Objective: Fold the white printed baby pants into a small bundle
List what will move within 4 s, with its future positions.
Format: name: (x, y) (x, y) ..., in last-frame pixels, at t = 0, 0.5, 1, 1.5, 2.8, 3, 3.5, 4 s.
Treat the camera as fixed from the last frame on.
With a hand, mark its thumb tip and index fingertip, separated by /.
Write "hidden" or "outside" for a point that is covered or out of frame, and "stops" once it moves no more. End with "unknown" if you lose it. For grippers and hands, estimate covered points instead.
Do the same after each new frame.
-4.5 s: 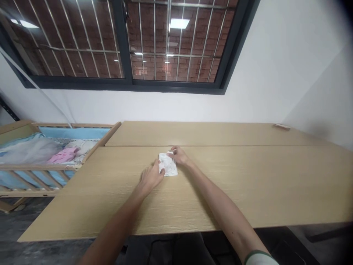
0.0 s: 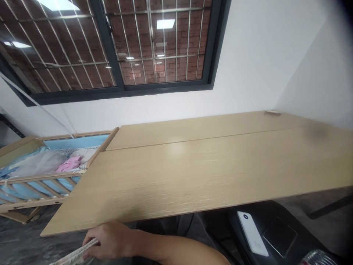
white printed baby pants: (76, 255) (73, 229) (144, 173) (161, 174) (164, 168) (165, 166) (164, 166) (152, 172)
right hand: (87, 253)/(86, 248) (103, 189)/(98, 183) (163, 136)/(158, 133) (174, 145)/(171, 145) (176, 143)/(174, 143) (177, 143)/(175, 143) (175, 140)/(175, 138) (154, 137)/(156, 136)

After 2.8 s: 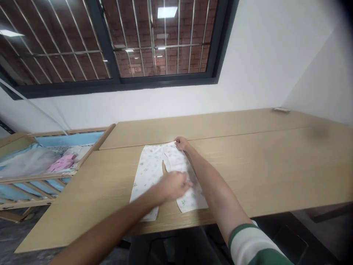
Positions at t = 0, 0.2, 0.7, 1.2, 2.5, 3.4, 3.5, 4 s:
white printed baby pants: (163, 169) (164, 168) (163, 169) (149, 177) (146, 176) (149, 178) (149, 178) (152, 180)
left hand: (189, 181)/(183, 183) (209, 210)/(202, 209) (200, 201)/(196, 211) (149, 202)/(146, 222) (150, 224)/(155, 216) (152, 225)/(157, 206) (152, 225)/(157, 206) (158, 222)/(161, 207)
right hand: (176, 142)/(174, 142) (177, 142)/(176, 142) (175, 138)/(176, 137) (152, 136)/(154, 134) (127, 227)/(110, 216) (143, 160)/(140, 153) (144, 157)/(142, 150) (148, 152)/(144, 145)

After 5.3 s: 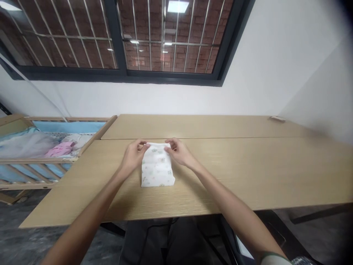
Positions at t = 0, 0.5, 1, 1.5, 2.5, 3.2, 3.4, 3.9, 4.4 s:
white printed baby pants: (157, 166) (158, 166) (157, 163) (156, 163) (158, 167) (159, 173) (159, 172) (158, 167) (159, 159)
left hand: (150, 144)/(148, 144) (152, 150)/(150, 147) (161, 198)/(159, 186) (162, 197)/(158, 183) (154, 191)/(156, 179) (147, 185)/(150, 184) (147, 179)/(148, 182) (151, 169)/(147, 161) (148, 161)/(149, 155)
right hand: (165, 148)/(165, 143) (164, 152)/(165, 151) (144, 182)/(134, 171) (145, 178)/(138, 170) (157, 151)/(154, 143) (172, 193)/(165, 179) (171, 188)/(167, 178) (169, 160)/(170, 163) (166, 153)/(168, 151)

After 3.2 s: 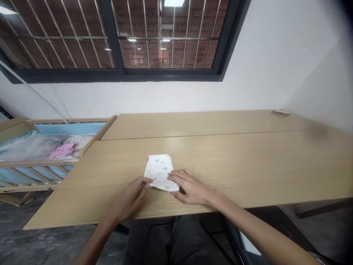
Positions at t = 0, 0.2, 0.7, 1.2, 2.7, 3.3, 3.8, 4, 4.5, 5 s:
white printed baby pants: (160, 172) (160, 171) (159, 166) (159, 158) (157, 158) (159, 158) (161, 151) (161, 153) (161, 156) (157, 153)
left hand: (148, 185)/(151, 183) (148, 178)/(149, 181) (152, 168)/(148, 160) (149, 160)/(150, 154) (156, 164)/(149, 152) (154, 167)/(152, 153) (152, 156)/(149, 147) (155, 160)/(154, 151) (158, 163)/(158, 159) (166, 174)/(168, 164)
right hand: (173, 191)/(166, 178) (172, 187)/(168, 177) (169, 158)/(170, 161) (166, 152)/(169, 150) (162, 159)/(163, 148) (167, 164)/(161, 151) (168, 145)/(170, 136) (163, 142)/(167, 135) (161, 145)/(163, 140) (152, 159)/(146, 149)

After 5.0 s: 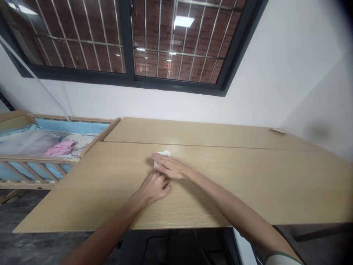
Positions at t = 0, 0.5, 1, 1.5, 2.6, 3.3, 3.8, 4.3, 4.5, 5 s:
white printed baby pants: (162, 160) (162, 161) (163, 163) (164, 163) (91, 261) outside outside (134, 197) (151, 179) (158, 170)
left hand: (168, 182)/(171, 172) (170, 185)/(170, 173) (170, 186)/(169, 170) (160, 170)/(158, 164) (87, 257)/outside unknown
right hand: (157, 166)/(150, 155) (160, 167)/(153, 162) (159, 160)/(155, 152) (165, 147)/(163, 144) (88, 239)/(104, 228) outside (115, 241)/(107, 241) (170, 158)/(167, 155) (185, 137)/(179, 136) (179, 142)/(177, 140)

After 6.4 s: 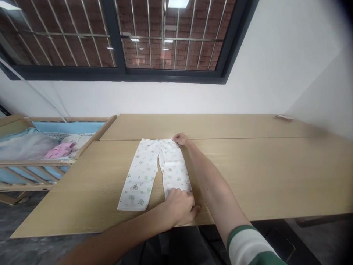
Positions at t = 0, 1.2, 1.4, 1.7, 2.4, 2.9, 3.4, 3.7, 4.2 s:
white printed baby pants: (157, 166) (142, 174) (138, 176) (141, 175) (140, 171) (140, 174) (140, 174) (138, 174) (142, 179)
right hand: (173, 140)/(173, 140) (143, 136)/(143, 133) unknown

